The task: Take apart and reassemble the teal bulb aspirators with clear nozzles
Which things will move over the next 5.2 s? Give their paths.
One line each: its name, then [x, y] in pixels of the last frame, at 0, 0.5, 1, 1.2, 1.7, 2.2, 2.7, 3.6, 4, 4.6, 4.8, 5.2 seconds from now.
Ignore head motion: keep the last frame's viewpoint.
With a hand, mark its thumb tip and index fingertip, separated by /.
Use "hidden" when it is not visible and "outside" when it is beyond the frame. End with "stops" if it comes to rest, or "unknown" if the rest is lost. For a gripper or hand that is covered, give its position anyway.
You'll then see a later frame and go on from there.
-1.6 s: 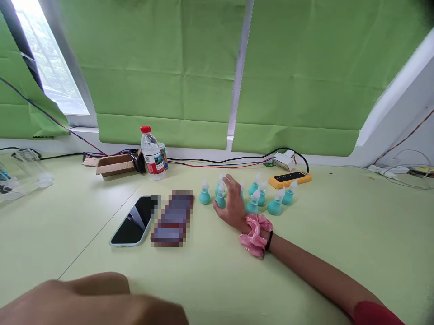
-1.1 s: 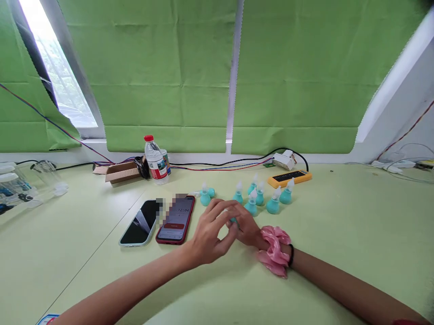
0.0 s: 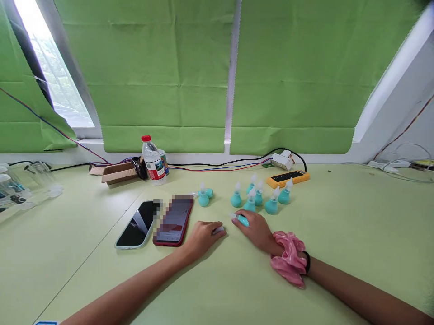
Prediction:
teal bulb aspirator: [242, 219] [237, 230] [236, 229] [237, 230] [237, 231] [236, 230] [236, 232] [238, 227] [236, 233] [238, 227] [242, 220] [239, 228]
clear nozzle cap: [218, 230] hidden hidden hidden hidden hidden [200, 221] stops
clear aspirator nozzle: [234, 216] [230, 221] [225, 226] [225, 226] [225, 226] [224, 227] [224, 226] [225, 226] [223, 228] [226, 225] [229, 218] [225, 225]
left hand: [225, 231]/[224, 225] [225, 229]/[231, 222] [223, 227]/[225, 228] [223, 228]/[225, 230] [223, 230]/[227, 228] [222, 227]/[224, 226] [217, 230]/[219, 233] [221, 227]/[220, 231] [222, 231]/[223, 229] [222, 228]/[223, 229] [221, 228]/[222, 229] [217, 226]/[219, 224]
right hand: [234, 222]/[234, 219] [229, 229]/[225, 224] [230, 231]/[226, 225] [230, 231]/[226, 226] [230, 232]/[226, 226] [230, 232]/[226, 226] [230, 234]/[225, 227] [231, 229]/[227, 225] [229, 235]/[225, 229] [231, 227]/[228, 222] [234, 222]/[232, 219] [230, 232]/[229, 222]

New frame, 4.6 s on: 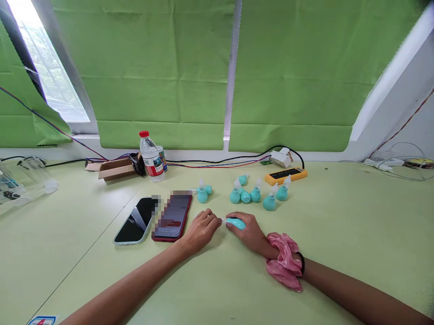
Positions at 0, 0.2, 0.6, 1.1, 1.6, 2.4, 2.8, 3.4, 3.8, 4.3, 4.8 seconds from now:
teal bulb aspirator: [236, 223] [240, 216] [237, 224] [233, 239] [232, 246] [238, 217] [232, 210] stops
teal bulb aspirator: [235, 196] [235, 196] [235, 196] [235, 196] [235, 196] [235, 196] [235, 196] [235, 196] [235, 192] [243, 210] [234, 236]
teal bulb aspirator: [245, 197] [245, 197] [245, 197] [245, 197] [245, 197] [245, 197] [245, 197] [242, 195] [239, 194] [235, 193] [216, 196]
clear aspirator nozzle: [224, 220] [227, 214] [223, 221] [222, 234] [220, 231] [218, 227] [223, 225] hidden hidden hidden [214, 225]
clear nozzle cap: [237, 183] [237, 183] [237, 183] [237, 183] [237, 183] [237, 183] [237, 183] [239, 187] [241, 191] [243, 196] [220, 222]
left hand: [220, 223]/[221, 224] [219, 224]/[220, 225] [215, 222]/[217, 220] [224, 232]/[217, 240] [223, 233]/[212, 247] [220, 224]/[217, 224] [221, 229]/[230, 224] [223, 232]/[228, 230] [219, 230]/[227, 227] [218, 227]/[223, 221] [223, 231]/[224, 223]
right hand: [229, 223]/[226, 218] [231, 217]/[230, 215] [228, 228]/[227, 218] [222, 244]/[221, 236] [223, 252]/[225, 249] [234, 220]/[232, 212] [234, 210]/[231, 200] [233, 198]/[230, 186] [232, 196]/[234, 180] [240, 215]/[229, 203] [232, 240]/[222, 225]

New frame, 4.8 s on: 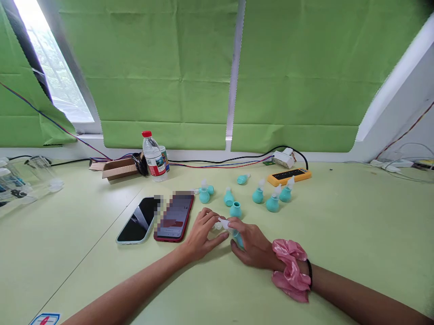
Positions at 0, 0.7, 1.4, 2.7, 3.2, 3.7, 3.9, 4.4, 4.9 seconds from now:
teal bulb aspirator: [237, 237] [238, 237] [238, 237] [241, 230] [239, 230] [238, 234] [239, 235] [238, 236] [242, 228]
left hand: [226, 233]/[227, 224] [226, 226]/[227, 224] [226, 227]/[227, 223] [220, 226]/[224, 222] stops
right hand: [236, 241]/[225, 227] [234, 237]/[224, 225] [234, 238]/[223, 225] [235, 230]/[232, 222] [234, 230]/[228, 222] [234, 230]/[227, 227] [235, 230]/[228, 230] [235, 230]/[227, 230] [234, 230]/[227, 233]

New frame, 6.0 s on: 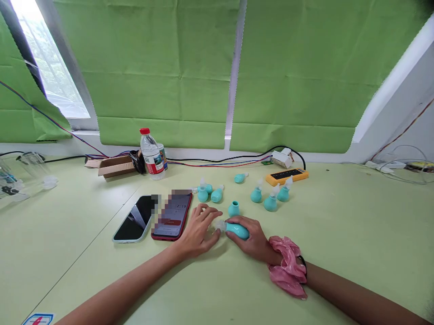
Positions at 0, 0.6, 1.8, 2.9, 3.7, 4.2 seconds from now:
teal bulb aspirator: [237, 231] [241, 242] [247, 225] [249, 211] stops
teal bulb aspirator: [256, 194] [256, 194] [256, 194] [256, 194] [256, 194] [249, 202]
clear aspirator nozzle: [221, 226] [227, 239] [224, 236] [220, 226] hidden hidden
clear aspirator nozzle: [259, 182] [259, 182] [259, 182] hidden [261, 183] [268, 194]
left hand: [221, 230]/[225, 217] [230, 241]/[225, 250] [231, 239]/[224, 235] [225, 236]/[230, 230] [223, 234]/[228, 228] [225, 236]/[224, 216]
right hand: [230, 233]/[228, 223] [228, 238]/[230, 243] [241, 212]/[235, 217] [251, 197]/[253, 186] [261, 186]/[261, 179] [262, 202]/[274, 187]

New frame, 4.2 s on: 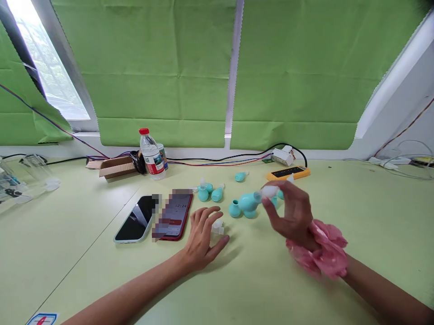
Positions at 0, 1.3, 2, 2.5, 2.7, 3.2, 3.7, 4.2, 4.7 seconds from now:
teal bulb aspirator: [249, 201] [237, 258] [237, 234] [238, 233] [238, 234] [239, 230] [241, 226] [234, 249] [246, 235]
clear aspirator nozzle: [268, 192] [222, 256] [223, 231] [224, 228] [224, 228] [223, 223] [226, 221] [220, 244] [219, 229]
left hand: [225, 235]/[224, 215] [217, 218]/[215, 216] [223, 231]/[229, 225] [223, 229]/[225, 230] [224, 228]/[225, 231] [215, 220]/[218, 223] [210, 214]/[213, 216] [225, 231]/[212, 248] [220, 219]/[215, 229]
right hand: [262, 201]/[274, 185] [229, 263]/[222, 256] [229, 235]/[226, 225] [229, 233]/[226, 226] [230, 234]/[226, 226] [228, 228]/[228, 225] [228, 230]/[231, 221] [221, 255]/[223, 251] [233, 246]/[231, 234]

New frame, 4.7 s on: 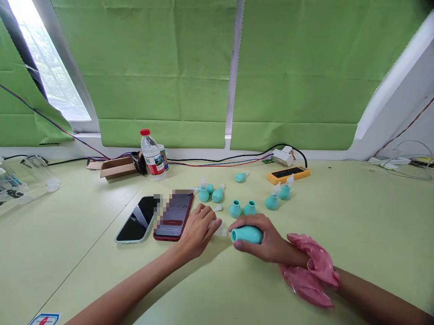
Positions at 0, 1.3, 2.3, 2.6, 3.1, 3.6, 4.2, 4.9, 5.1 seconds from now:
teal bulb aspirator: [247, 236] [248, 198] stops
teal bulb aspirator: [240, 178] [240, 178] [245, 185] [252, 174] [240, 230] [243, 229] [247, 228] [242, 234] [242, 234]
teal bulb aspirator: [272, 202] hidden hidden [268, 194] [264, 194] stops
clear aspirator nozzle: [247, 174] hidden hidden [249, 165] [225, 222] [230, 224] [233, 216] stops
left hand: [221, 219]/[216, 230] [227, 228]/[229, 215] [227, 229]/[227, 221] [226, 224]/[230, 215] [226, 229]/[230, 212] [226, 223]/[230, 218] [222, 221]/[226, 208] [229, 222]/[230, 226] [228, 221]/[229, 223]
right hand: [234, 246]/[232, 234] [242, 180]/[244, 179] [244, 177]/[243, 175] [248, 178]/[247, 172] [244, 242]/[236, 236] [243, 240]/[237, 240] [246, 231]/[240, 226] [238, 242]/[234, 222] [237, 241]/[236, 222]

